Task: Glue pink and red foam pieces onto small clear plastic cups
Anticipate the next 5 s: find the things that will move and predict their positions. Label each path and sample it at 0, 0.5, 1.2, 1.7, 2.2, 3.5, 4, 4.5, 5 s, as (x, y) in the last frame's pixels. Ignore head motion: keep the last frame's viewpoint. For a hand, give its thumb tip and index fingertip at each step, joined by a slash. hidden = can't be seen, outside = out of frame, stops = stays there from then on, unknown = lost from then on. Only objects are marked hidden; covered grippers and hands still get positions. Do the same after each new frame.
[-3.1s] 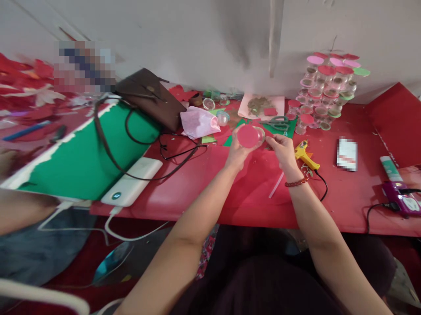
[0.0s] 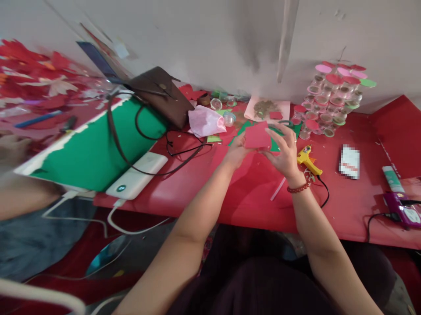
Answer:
small clear plastic cup: (258, 147) (260, 150) (263, 149) (263, 149) (262, 154) (259, 145) (266, 151) (263, 152) (263, 148)
round red foam piece: (257, 136) (261, 138) (263, 136) (264, 136) (261, 141) (260, 133) (268, 136) (265, 132) (263, 137)
left hand: (263, 146)/(257, 134) (268, 150)/(263, 149) (268, 152)/(266, 146) (268, 153)/(264, 144) (269, 155)/(265, 148) (265, 144)/(262, 141) (269, 159)/(270, 151) (265, 157)/(268, 148) (269, 153)/(265, 142)
right hand: (260, 147)/(260, 132) (266, 144)/(261, 143) (272, 136)/(271, 141) (274, 137)/(274, 140) (261, 146)/(259, 147) (269, 140)/(267, 140) (278, 133)/(277, 138) (274, 133)/(273, 142) (270, 139)/(271, 140)

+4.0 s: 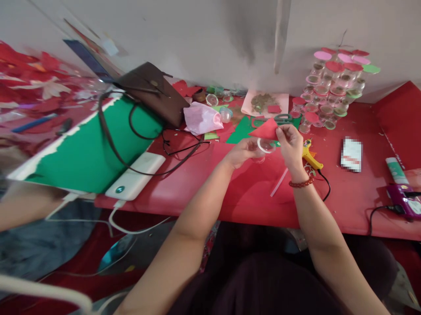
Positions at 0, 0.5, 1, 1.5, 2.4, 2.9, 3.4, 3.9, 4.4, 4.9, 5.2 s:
round red foam piece: (266, 130) (263, 127) (261, 132) (269, 137) (267, 138) (267, 139) (265, 139) (262, 136) (267, 141) (261, 136) (264, 139)
left hand: (267, 155)/(269, 147) (263, 153)/(266, 143) (267, 148)/(263, 137) (272, 150)/(264, 139) (270, 153)/(266, 146) (266, 153)/(265, 144) (270, 154)/(266, 144) (269, 151)/(264, 145) stops
right hand: (276, 127)/(275, 133) (271, 128)/(271, 137) (269, 134)/(270, 135) (272, 141)/(270, 141) (273, 146)/(267, 147) (266, 146)/(269, 144) (269, 146)/(266, 148) (268, 140)/(266, 143) (269, 148)/(268, 150) (269, 144)/(265, 144) (269, 146)/(266, 147)

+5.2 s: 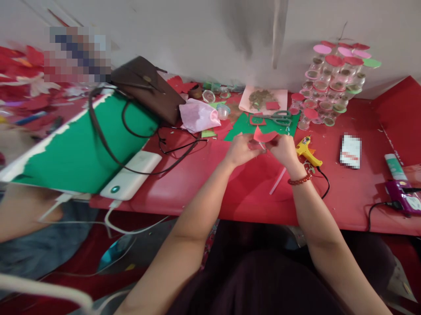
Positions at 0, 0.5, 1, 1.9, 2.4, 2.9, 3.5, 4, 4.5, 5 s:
small clear plastic cup: (259, 145) (260, 147) (257, 138) (265, 133) (265, 131) (265, 131) (276, 124) (272, 126) (260, 137) (264, 139)
round red foam piece: (263, 136) (264, 137) (254, 128) (255, 127) (242, 127) (244, 132) (251, 138) (250, 149) stops
left hand: (268, 150)/(261, 144) (267, 153)/(261, 146) (267, 144)/(261, 139) (249, 124)/(246, 117) (245, 127)/(240, 122) (246, 132)/(242, 125) (249, 136)/(248, 129) (250, 131)/(252, 131) (257, 132)/(256, 132) (255, 134)/(257, 138)
right hand: (268, 143)/(264, 144) (269, 145)/(267, 147) (267, 127)/(270, 138) (263, 140)/(262, 126) (263, 140)/(263, 125) (262, 139)/(261, 126) (272, 128)/(271, 120) (270, 129)/(268, 124) (263, 137)/(260, 129) (261, 146)/(257, 132)

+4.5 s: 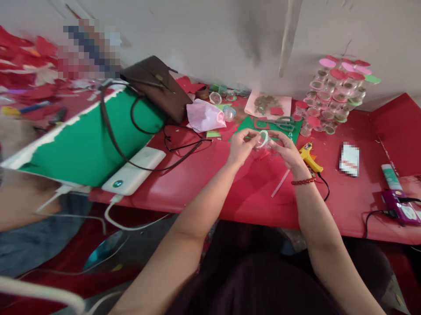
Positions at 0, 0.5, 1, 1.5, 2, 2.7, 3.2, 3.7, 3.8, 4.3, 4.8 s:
small clear plastic cup: (264, 141) (268, 142) (265, 143) (263, 142) (266, 141) (262, 143) (262, 143) (264, 140) (265, 139) (286, 133) (274, 137)
left hand: (263, 136)/(261, 136) (259, 137)/(262, 142) (260, 139)/(261, 141) (256, 138)/(258, 140) (263, 134)/(259, 135) (256, 138)/(255, 138) (255, 138)/(258, 139) (256, 136)/(258, 136) (256, 135)/(258, 135) (254, 135)/(256, 134) (258, 129)/(254, 140)
right hand: (268, 141)/(265, 133) (265, 149)/(262, 136) (265, 149)/(260, 135) (264, 148)/(258, 135) (266, 145)/(261, 132) (266, 148)/(256, 134) (266, 144)/(257, 134) (268, 143)/(261, 132) (268, 142)/(263, 131) (280, 136)/(281, 124) (269, 141)/(272, 127)

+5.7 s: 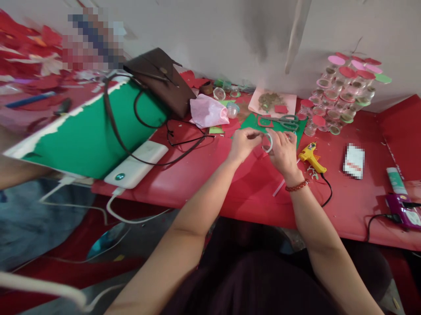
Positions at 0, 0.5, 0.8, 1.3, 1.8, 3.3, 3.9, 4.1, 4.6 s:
small clear plastic cup: (268, 143) (271, 141) (270, 143) (263, 141) (265, 147) (265, 147) (265, 146) (269, 139) (280, 132)
left hand: (263, 137)/(264, 137) (264, 135)/(266, 136) (264, 134)/(266, 137) (260, 134)/(261, 142) (262, 139)/(266, 142) (265, 140)/(269, 141) (254, 127)/(255, 129) (249, 127)/(248, 134) (247, 128)/(247, 128)
right hand: (270, 144)/(264, 131) (272, 141)/(266, 129) (271, 141)/(265, 130) (264, 148)/(263, 132) (263, 152)/(264, 145) (257, 149)/(262, 149) (260, 148)/(258, 139) (265, 143)/(266, 130) (277, 131)/(280, 118)

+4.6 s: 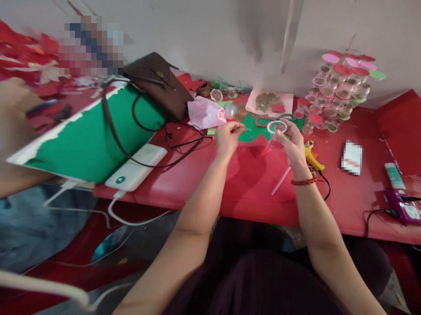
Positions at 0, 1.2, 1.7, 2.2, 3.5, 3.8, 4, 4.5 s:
small clear plastic cup: (277, 131) (270, 133) (265, 130) (259, 134) stops
left hand: (245, 128)/(244, 128) (204, 156)/(192, 138) (270, 136)/(265, 125) (262, 137)/(259, 127) (262, 142)/(262, 130) unknown
right hand: (274, 130)/(276, 117) (267, 133)/(270, 120) (259, 139)/(266, 122) (265, 138)/(264, 137) (267, 138)/(265, 143) (267, 138)/(265, 144) (268, 140)/(266, 146) (268, 145)/(265, 148)

